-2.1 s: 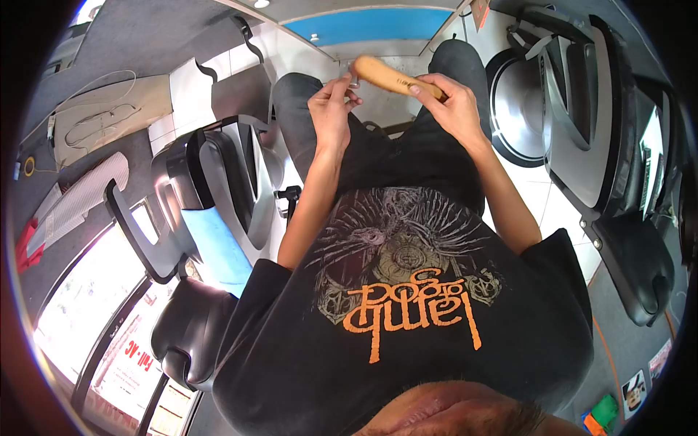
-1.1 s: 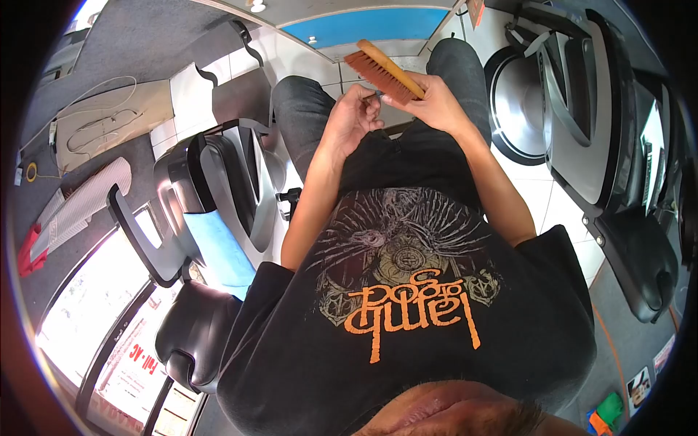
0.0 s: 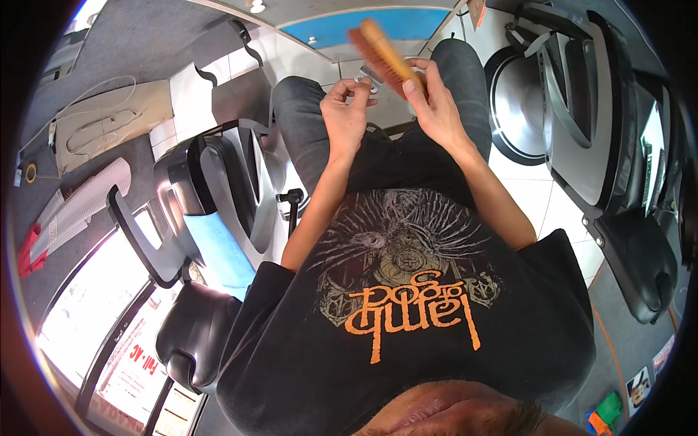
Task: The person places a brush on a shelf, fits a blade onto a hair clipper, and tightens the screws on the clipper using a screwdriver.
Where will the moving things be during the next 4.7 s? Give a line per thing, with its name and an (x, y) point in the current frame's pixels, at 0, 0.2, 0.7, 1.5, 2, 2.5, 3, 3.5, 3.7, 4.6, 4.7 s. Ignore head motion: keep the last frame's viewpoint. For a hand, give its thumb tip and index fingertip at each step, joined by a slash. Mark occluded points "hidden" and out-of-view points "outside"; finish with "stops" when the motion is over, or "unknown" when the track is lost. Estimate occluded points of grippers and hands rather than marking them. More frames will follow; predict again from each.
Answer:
wooden brush with brown bristles: (388, 60) (383, 69) (404, 54) (405, 52) (382, 65) (389, 50) (437, 46) (533, 62) (477, 8) hidden hidden
silver clipper blade: (370, 76) (368, 82) (370, 75) (358, 68) (357, 63) (356, 58) (357, 58) (373, 72) stops
left hand: (367, 80)/(371, 85) (370, 82)/(370, 88) (366, 76)/(367, 82) (351, 70)/(356, 75) (339, 69)/(346, 70) (348, 68)/(356, 67) (351, 65)/(355, 67) (369, 76)/(371, 79) stops
right hand: (400, 83)/(408, 66) (401, 83)/(408, 72) (416, 74)/(425, 66) (413, 72)/(422, 66) (399, 85)/(410, 74) (409, 67)/(419, 60) (428, 86)/(443, 64) (507, 80)/(521, 74) (467, 37)/(483, 8) unknown

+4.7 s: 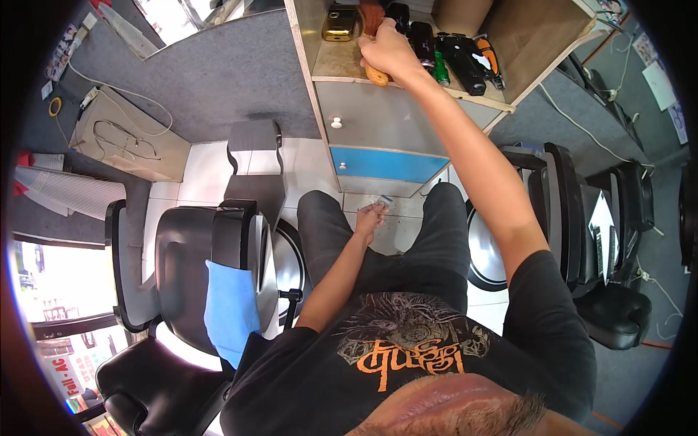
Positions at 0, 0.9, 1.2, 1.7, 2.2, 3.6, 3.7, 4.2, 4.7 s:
silver clipper blade: (384, 203) (386, 202) (384, 202) (387, 197) (391, 54) hidden hidden hidden hidden
gold clipper blade: (368, 55) (368, 55) (374, 51) (388, 42) (406, 208) stops
left hand: (383, 203)/(384, 207) (385, 203)/(386, 208) (383, 205)/(384, 208) (385, 197)/(386, 205) (387, 62)/(381, 58) (474, 66)/(441, 36) (481, 71)/(445, 38) (478, 65)/(440, 36) (466, 55)/(437, 19)
right hand: (360, 40)/(380, 34) (377, 42)/(381, 38) (367, 58)/(378, 52) (391, 54)/(401, 56) (407, 213)/(413, 212) stops

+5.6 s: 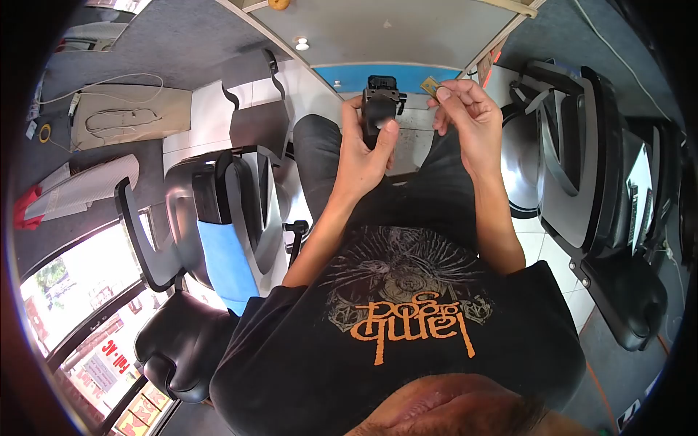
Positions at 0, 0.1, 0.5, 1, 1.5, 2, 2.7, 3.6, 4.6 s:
gold clipper blade: (431, 86) (425, 90) (397, 106) (389, 114) stops
black hair clipper: (380, 112) (383, 118) (388, 129) (395, 147) stops
left hand: (396, 125)/(375, 105) (397, 126)/(379, 107) (401, 123)/(393, 106) (388, 113)/(404, 119) (392, 116)/(404, 120) (378, 113)/(402, 124) (376, 112)/(405, 127) (386, 111)/(398, 129) (371, 111)/(403, 129)
right hand: (440, 92)/(437, 87) (435, 94)/(432, 89) (411, 108)/(409, 100) (407, 117)/(404, 101) (410, 115)/(412, 118) (408, 115)/(410, 118) stops

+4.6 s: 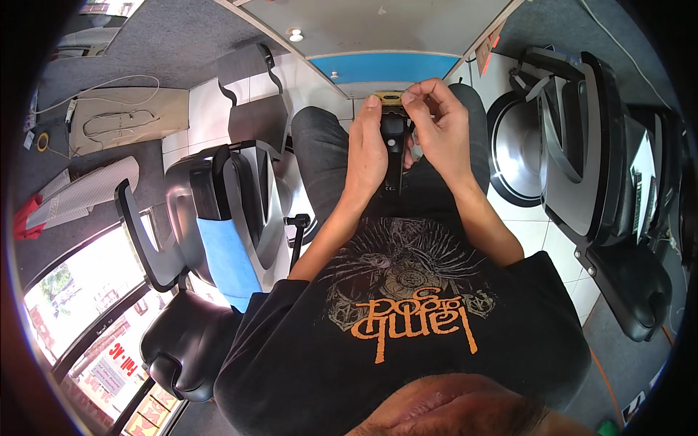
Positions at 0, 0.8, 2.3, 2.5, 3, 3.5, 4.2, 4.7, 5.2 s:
silver clipper blade: hidden hidden outside (462, 89) (408, 157) (417, 118) (403, 108) (395, 116) (394, 116)
gold clipper blade: (389, 99) (384, 100) (370, 121) (376, 115) (375, 109) (376, 110) (384, 113) hidden hidden
black hair clipper: (394, 137) (391, 143) (380, 156) (383, 152) (382, 146) (383, 147) (389, 152) stops
left hand: (368, 98)/(403, 116) (382, 96)/(396, 108) (372, 118)/(385, 130) (376, 110)/(389, 125) (373, 105)/(390, 117) (375, 107)/(390, 122) (361, 111)/(399, 141) (373, 113)/(400, 132) (380, 113)/(399, 130)
right hand: (407, 96)/(407, 100) (417, 79)/(417, 78) outside (467, 78)/(465, 76) (409, 148)/(404, 149) (425, 119)/(420, 110) (411, 113)/(409, 101) (403, 120)/(400, 107) (405, 116)/(401, 105)

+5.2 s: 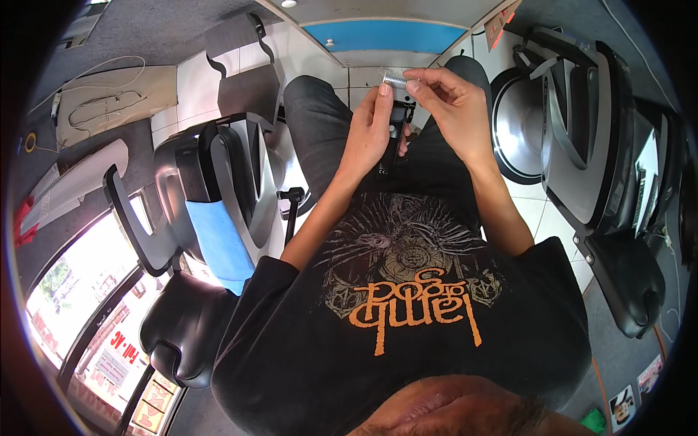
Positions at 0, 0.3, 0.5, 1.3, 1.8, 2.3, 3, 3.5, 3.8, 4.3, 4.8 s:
silver clipper blade: (398, 87) (397, 87) (398, 87) (398, 89) (397, 92) (395, 94) (392, 95) (366, 87) (300, 84) (300, 96) (327, 110)
gold clipper blade: hidden hidden hidden hidden hidden hidden hidden hidden (307, 74) (307, 89) (333, 105)
black hair clipper: (394, 128) (395, 127) (395, 127) (394, 128) (394, 128) (395, 128) (395, 127) (374, 130) (327, 128) (318, 129) (339, 140)
left hand: (382, 84)/(402, 103) (386, 83)/(403, 101) (387, 83)/(402, 101) (388, 85)/(402, 104) (390, 85)/(403, 103) (393, 87)/(399, 105) (392, 90)/(393, 107) (352, 81)/(392, 99) (290, 90)/(333, 95) (330, 124)/(331, 123) (344, 124)/(358, 140)
right hand: (410, 88)/(406, 76) (409, 86)/(406, 76) (409, 85)/(405, 75) (408, 87)/(405, 76) (407, 88)/(404, 79) (405, 90)/(402, 82) (402, 92)/(396, 84) (418, 73)/(399, 70) (408, 79)/(396, 80) (398, 96)/(396, 97) (393, 88)/(385, 88)

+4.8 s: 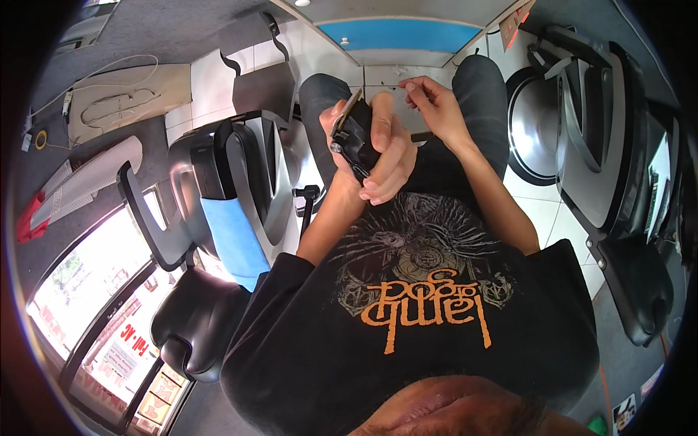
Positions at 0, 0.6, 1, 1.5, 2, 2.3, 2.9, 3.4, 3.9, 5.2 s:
silver clipper blade: (345, 111) (404, 113) (409, 105) (410, 96) (402, 91) (383, 88) (375, 102) (380, 100) (376, 87) (385, 81)
black hair clipper: (357, 142) (410, 134) (417, 130) (417, 126) (414, 125) (395, 129) (387, 142) (391, 141) (387, 112) (386, 105)
left hand: (362, 126)/(376, 141) (395, 110)/(413, 114) (409, 97)/(417, 105) (407, 89)/(419, 87) (402, 84)/(412, 79) (376, 81)/(394, 88) (370, 96)/(387, 93) (374, 96)/(390, 91) (373, 84)/(378, 92) (388, 78)/(383, 86)
right hand: (409, 87)/(401, 88) (433, 102)/(419, 91) (432, 99)/(423, 94) (433, 84)/(426, 94) (426, 75)/(420, 93) outside outside outside (399, 95)/(401, 84) (400, 86)/(410, 85)

